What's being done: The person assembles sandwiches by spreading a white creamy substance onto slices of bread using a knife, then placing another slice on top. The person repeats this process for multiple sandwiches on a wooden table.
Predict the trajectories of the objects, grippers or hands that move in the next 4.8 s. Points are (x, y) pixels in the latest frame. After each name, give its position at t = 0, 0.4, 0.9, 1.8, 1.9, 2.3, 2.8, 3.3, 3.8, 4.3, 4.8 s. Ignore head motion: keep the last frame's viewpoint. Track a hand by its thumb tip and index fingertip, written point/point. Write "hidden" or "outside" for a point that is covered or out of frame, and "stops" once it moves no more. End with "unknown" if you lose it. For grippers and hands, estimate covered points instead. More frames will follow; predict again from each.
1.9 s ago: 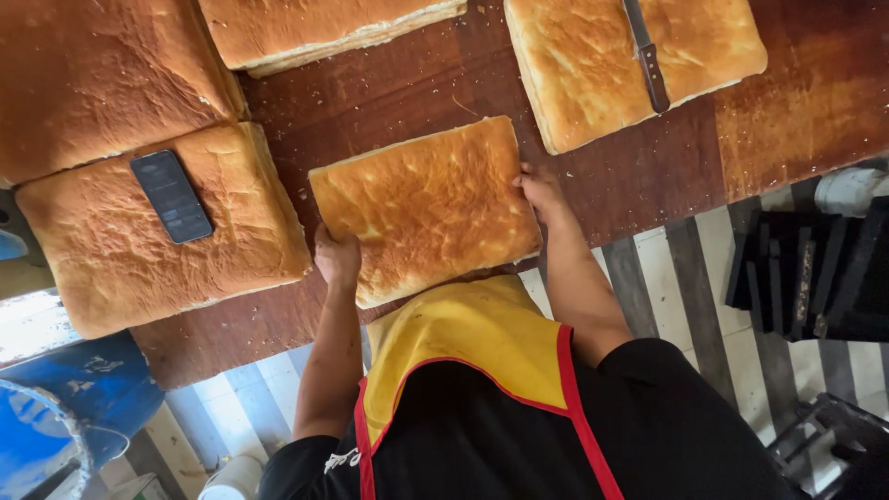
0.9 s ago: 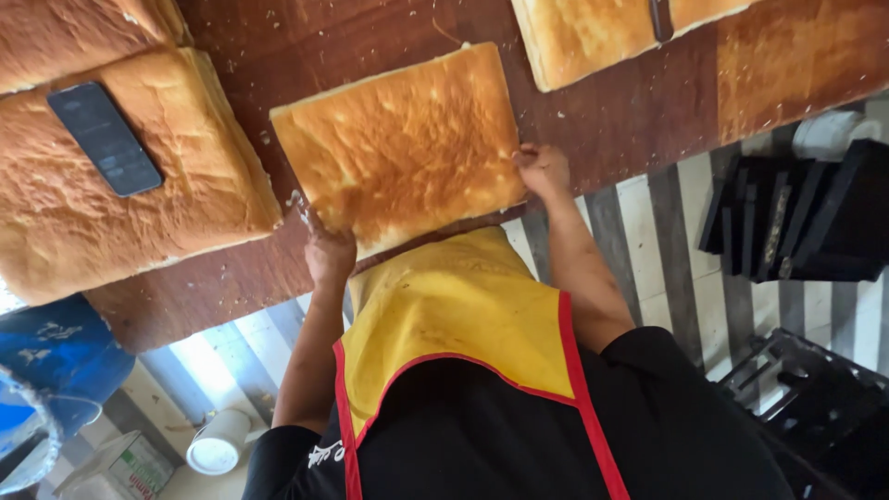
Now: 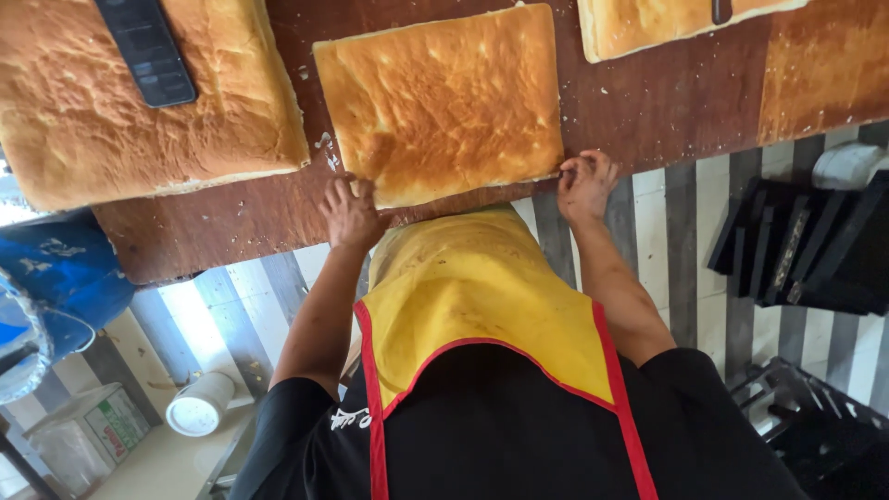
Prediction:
rectangular golden bread sheet: (440, 104) (439, 98) (447, 90) (460, 103) (460, 111) (453, 101) outside (455, 59) (453, 61) (445, 95) (438, 110)
left hand: (393, 212)/(377, 184) (433, 187)/(436, 178) (388, 197)/(384, 184) (358, 47)/(339, 47) (359, 57)/(354, 68) (363, 62)/(328, 35) (330, 86)/(337, 47) (432, 163)/(439, 134) (437, 150)/(456, 136) (443, 161)/(445, 144) (487, 17)/outside
right hand: (561, 174)/(561, 169) (469, 192)/(464, 188) (520, 137)/(532, 142) (550, 31)/(560, 19) (543, 37)/(546, 29) (538, 36)/(547, 25) (623, 64)/(647, 11) (566, 120)/(574, 110) (553, 99)/(569, 90) (559, 104)/(570, 96) (539, 68)/(553, 62)

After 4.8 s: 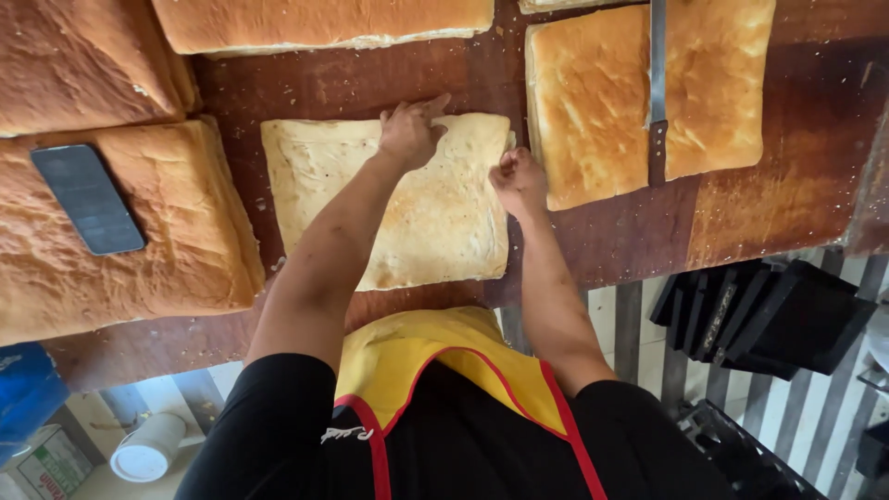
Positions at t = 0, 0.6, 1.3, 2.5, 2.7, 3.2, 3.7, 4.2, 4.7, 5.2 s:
rectangular golden bread sheet: (394, 204) (396, 202) (400, 196) (397, 200) (403, 217) (435, 221) (409, 219) stops
left hand: (442, 130)/(442, 96) (442, 148)/(436, 120) (318, 219)/(295, 207) (365, 254)/(371, 225) (354, 264)/(364, 232) (401, 227)/(412, 225) (333, 288)/(314, 270) (163, 307)/(155, 302) (173, 300)/(128, 297) (178, 305)/(134, 300)
right hand: (495, 170)/(508, 167) (491, 193)/(514, 188) (520, 192)/(532, 193) (450, 241)/(459, 234) (463, 240)/(472, 228) (466, 248)/(467, 233) (462, 278)/(468, 278) (370, 286)/(400, 276) (372, 289)/(418, 251) (430, 287)/(436, 277)

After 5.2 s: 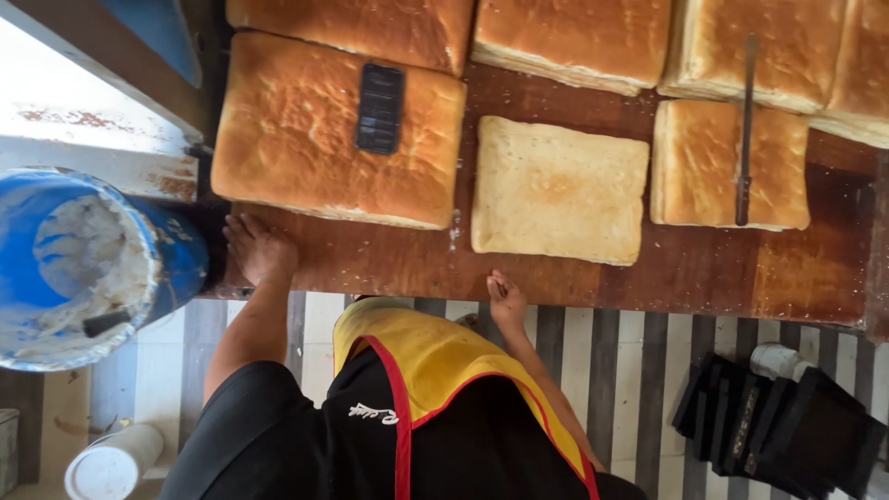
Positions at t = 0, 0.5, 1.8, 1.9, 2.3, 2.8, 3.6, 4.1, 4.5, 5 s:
rectangular golden bread sheet: (560, 190) (560, 190) (560, 190) (560, 190) (560, 190) (560, 190) (560, 190) (498, 183) (498, 190) (503, 189)
stack of golden bread sheets with cracked top: (731, 164) (731, 164) (731, 164) (731, 164) (721, 149) (681, 153) (699, 157) stops
long knife with brown handle: (747, 131) (747, 131) (803, 122) (844, 151) (807, 193) (797, 206) stops
left hand: (276, 225)/(242, 208) (424, 244)/(416, 235) (534, 197)/(530, 185) (582, 201)/(568, 184) (592, 201)/(562, 186) (576, 193)/(546, 197) (564, 208)/(545, 201) (435, 193)/(410, 184) (418, 155)/(393, 158) (432, 168)/(424, 159)
right hand: (487, 281)/(491, 276) (526, 279)/(530, 276) (716, 206)/(727, 200) (738, 226)/(750, 226) (715, 252)/(738, 256) (690, 201)/(686, 205) (703, 234)/(698, 238) (574, 245)/(577, 228) (560, 194)/(582, 188) (559, 201)/(553, 201)

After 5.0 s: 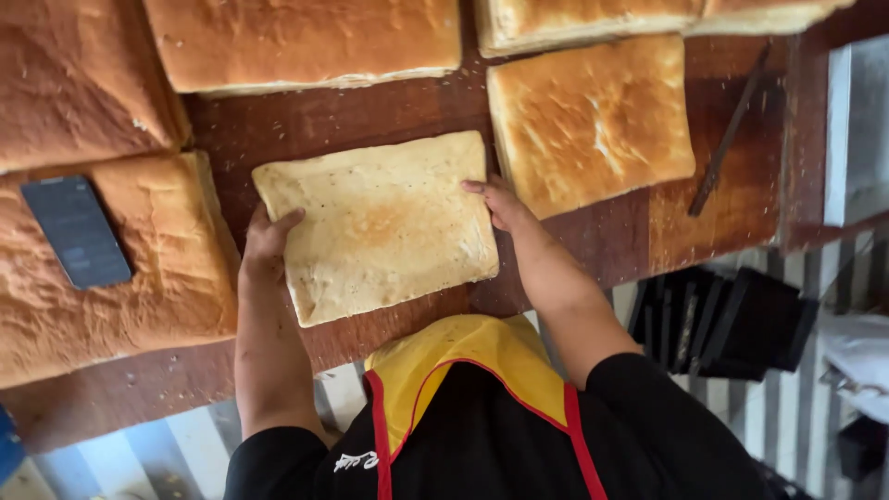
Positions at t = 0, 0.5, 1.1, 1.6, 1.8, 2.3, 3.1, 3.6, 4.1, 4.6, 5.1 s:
rectangular golden bread sheet: (381, 226) (397, 252) (696, 63) (589, 102) (582, 103) (597, 96) (573, 121) (597, 120) (575, 177) (474, 200) (444, 223)
stack of golden bread sheets with cracked top: (593, 125) (593, 125) (593, 125) (593, 125) (643, 175) (656, 165) (611, 198) hidden hidden hidden hidden
left hand: (298, 210)/(289, 195) (323, 268)/(305, 237) (532, 128)/(541, 110) (467, 178)/(451, 170) (485, 172)/(460, 186) (491, 175)/(471, 166) (477, 201)/(450, 208) (487, 197)/(448, 189) (460, 236)/(465, 242) (360, 224)/(365, 223) (341, 216)/(342, 216)
right hand: (462, 182)/(460, 175) (479, 222)/(467, 197) (766, 77)/(777, 31) (662, 119)/(647, 116) (634, 121)/(623, 123) (641, 128)/(633, 111) (623, 85)/(608, 68) (648, 69)/(607, 63) (628, 117)/(581, 113) (544, 108)/(507, 102) (546, 173)/(521, 168)

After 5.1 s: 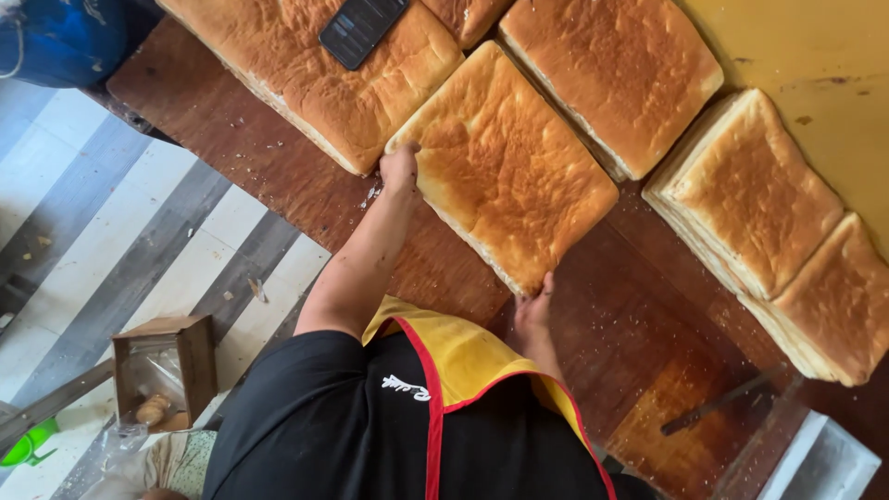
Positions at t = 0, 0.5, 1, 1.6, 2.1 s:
rectangular golden bread sheet: (501, 167) (488, 207) stops
left hand: (416, 144)/(411, 153) (422, 229)/(415, 225) (342, 274)/(341, 266) (158, 153)/(163, 142) outside
right hand: (553, 274)/(537, 261) (485, 310)/(514, 292) (516, 338)/(525, 325) (490, 308)/(492, 301) (412, 286)/(412, 287)

